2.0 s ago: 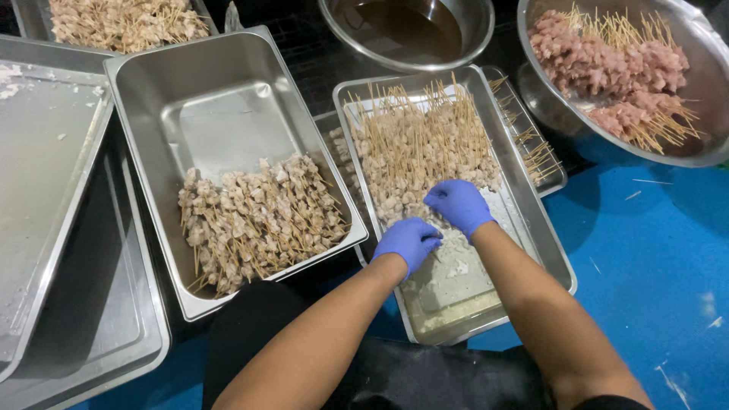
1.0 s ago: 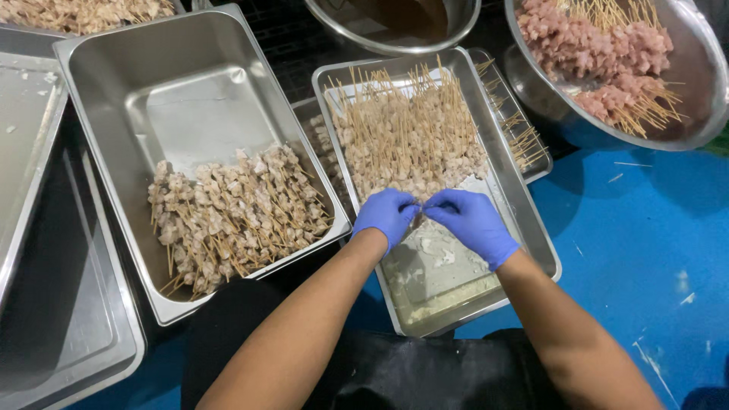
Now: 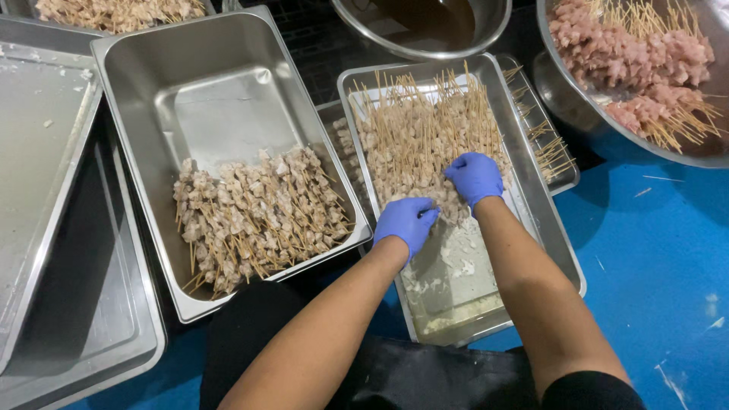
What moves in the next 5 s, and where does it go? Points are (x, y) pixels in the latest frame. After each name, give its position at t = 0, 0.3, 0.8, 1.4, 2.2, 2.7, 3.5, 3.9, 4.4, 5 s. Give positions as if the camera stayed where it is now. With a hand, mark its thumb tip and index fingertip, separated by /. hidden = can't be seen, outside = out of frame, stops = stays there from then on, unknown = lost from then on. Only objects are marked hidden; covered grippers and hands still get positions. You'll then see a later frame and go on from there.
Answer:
bunch of cooked meat skewers: (449, 203) (451, 201) (455, 199) (458, 198) (457, 201) (456, 200) (454, 197) (448, 196) (470, 192) (281, 145)
left hand: (438, 211)/(433, 209) (433, 206)/(430, 204) (439, 215)/(437, 213) (442, 215)/(440, 213) (437, 210)/(434, 208) (438, 208)/(435, 207) (435, 206)/(432, 205) (433, 203)/(428, 204) (436, 195)/(432, 194) (239, 120)/(243, 115)
right hand: (443, 169)/(452, 166) (468, 176)/(471, 176) (453, 158)/(461, 151) (455, 153)/(462, 154) (445, 159)/(452, 155) (443, 155)/(452, 155) (460, 165)/(462, 165) (431, 150)/(439, 149) (507, 167)/(507, 166) (302, 112)/(305, 108)

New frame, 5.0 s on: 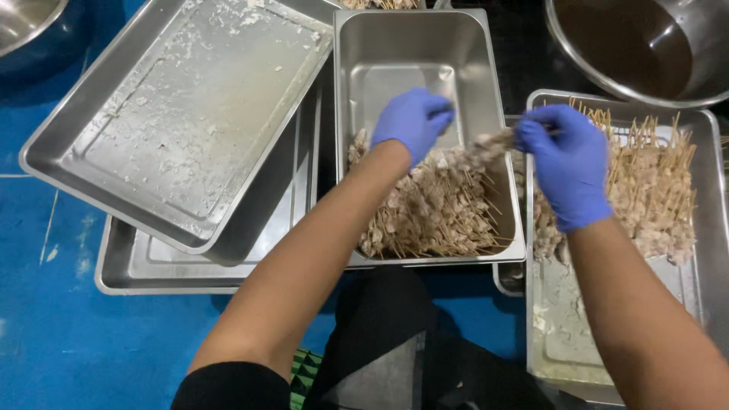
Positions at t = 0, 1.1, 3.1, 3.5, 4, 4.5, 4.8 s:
bunch of cooked meat skewers: hidden hidden hidden (621, 293) (644, 278) (651, 275) (644, 292)
left hand: (448, 115)/(449, 112) (555, 186)/(553, 159) (610, 252)/(612, 242) (631, 274)/(639, 254) (630, 248)/(634, 242) (607, 210)/(608, 207) (644, 265)/(646, 254)
right hand: (525, 127)/(525, 123) (518, 206)/(521, 194) (627, 267)/(629, 258) (649, 295)/(656, 281) (681, 286)/(688, 276) (705, 293)/(711, 284) (672, 292)/(672, 284)

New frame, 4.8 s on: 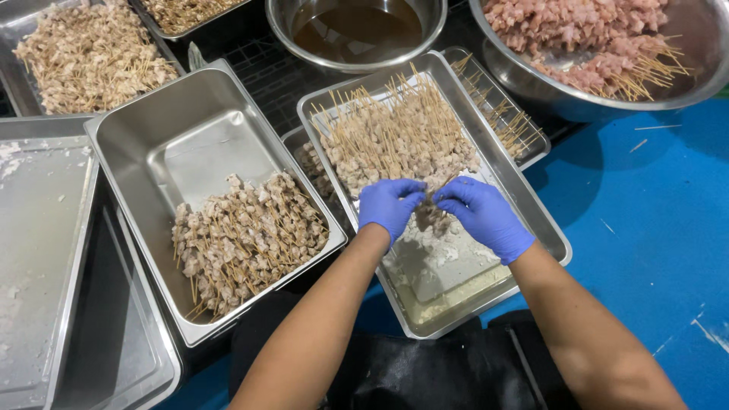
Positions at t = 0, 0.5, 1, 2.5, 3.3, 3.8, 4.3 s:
bunch of cooked meat skewers: (431, 214) (426, 204) (434, 190) (407, 222) (412, 221) (408, 222) (416, 217)
left hand: (421, 195)/(421, 184) (409, 182)/(410, 175) (373, 162)/(375, 157) (399, 236)/(405, 188) (408, 212)/(407, 199) stops
right hand: (441, 205)/(439, 198) (445, 202)/(445, 193) (490, 177)/(489, 170) (416, 222)/(412, 213) (425, 209)/(424, 191) (411, 224)/(413, 208) (423, 209)/(422, 201)

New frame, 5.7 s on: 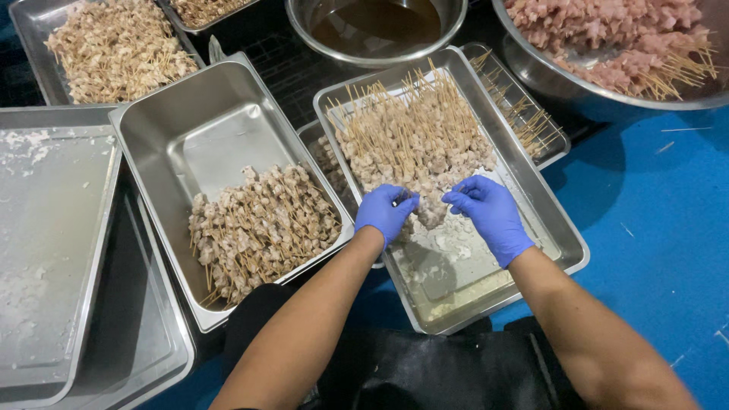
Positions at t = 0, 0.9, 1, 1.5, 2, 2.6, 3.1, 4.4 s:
bunch of cooked meat skewers: (429, 210) (426, 214) (423, 214) (413, 209) (423, 209) (421, 204) (419, 209) (423, 195)
left hand: (418, 203)/(409, 200) (426, 212)/(421, 206) (426, 211)/(422, 202) (409, 201)/(411, 189) (407, 202)/(410, 195) (405, 189)/(404, 185) (406, 188)/(409, 185) (393, 177)/(392, 169)
right hand: (448, 197)/(454, 194) (429, 208)/(426, 195) (426, 208)/(425, 195) (424, 205)/(422, 190) (446, 185)/(446, 187) (440, 192)/(436, 185) (429, 197)/(432, 190) (455, 182)/(454, 180)

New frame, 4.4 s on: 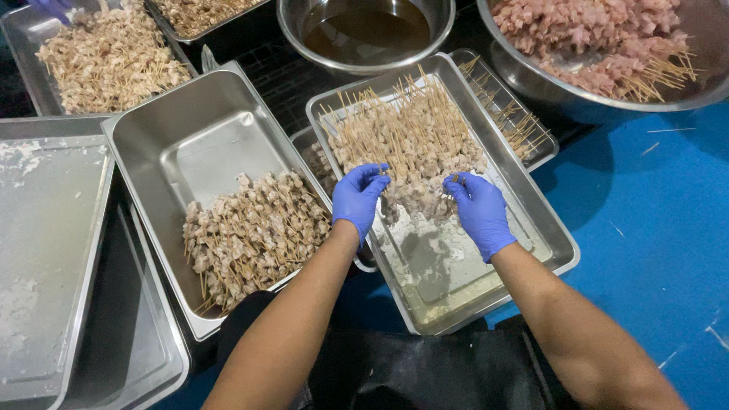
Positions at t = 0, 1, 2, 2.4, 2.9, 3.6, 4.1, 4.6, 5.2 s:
bunch of cooked meat skewers: (417, 198) (420, 220) (332, 168) (264, 171) (282, 185) (286, 185) hidden hidden hidden
left hand: (387, 180)/(386, 172) (417, 204)/(415, 186) (216, 173)/(217, 165) (239, 195)/(250, 188) (256, 184)/(266, 167) (268, 160)/(270, 148) (356, 188)/(354, 171) (370, 226)/(360, 218) (376, 222)/(366, 215)
right hand: (447, 184)/(446, 182) (426, 200)/(431, 191) (327, 138)/(325, 138) (250, 140)/(249, 137) (295, 179)/(283, 173) (477, 180)/(479, 162) (418, 159)/(417, 150) (392, 167)/(397, 153) (391, 162)/(397, 155)

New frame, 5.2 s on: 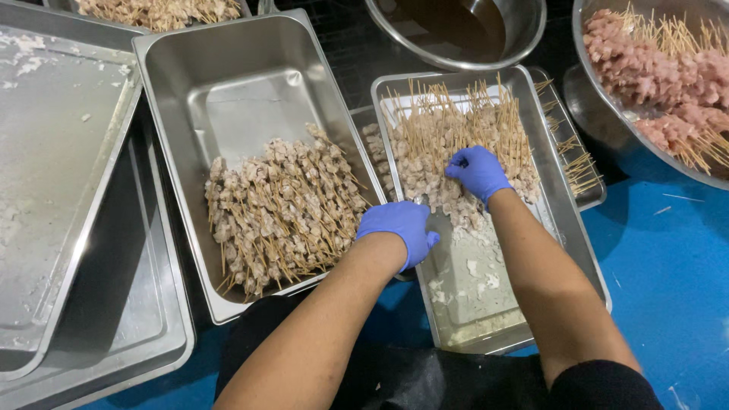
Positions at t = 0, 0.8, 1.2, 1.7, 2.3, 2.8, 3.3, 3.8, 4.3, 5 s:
bunch of cooked meat skewers: (458, 199) (486, 230) (487, 249) (480, 241) (477, 229) (481, 223) (473, 236) (481, 224) (478, 248) (486, 231)
left hand: (435, 240)/(419, 226) (479, 245)/(483, 223) (492, 248)/(493, 238) (482, 239)/(486, 229) (479, 224)/(481, 218) (477, 223)/(479, 218) (476, 228)/(478, 221) (466, 211)/(471, 204) (482, 237)/(482, 220) (471, 208)/(474, 193)
right hand: (443, 171)/(449, 164) (502, 230)/(503, 220) (508, 250)/(507, 237) (498, 238)/(499, 229) (512, 225)/(511, 220) (516, 224)/(519, 216) (501, 231)/(501, 222) (517, 226)/(517, 215) (499, 239)/(496, 222) (526, 221)/(523, 215)

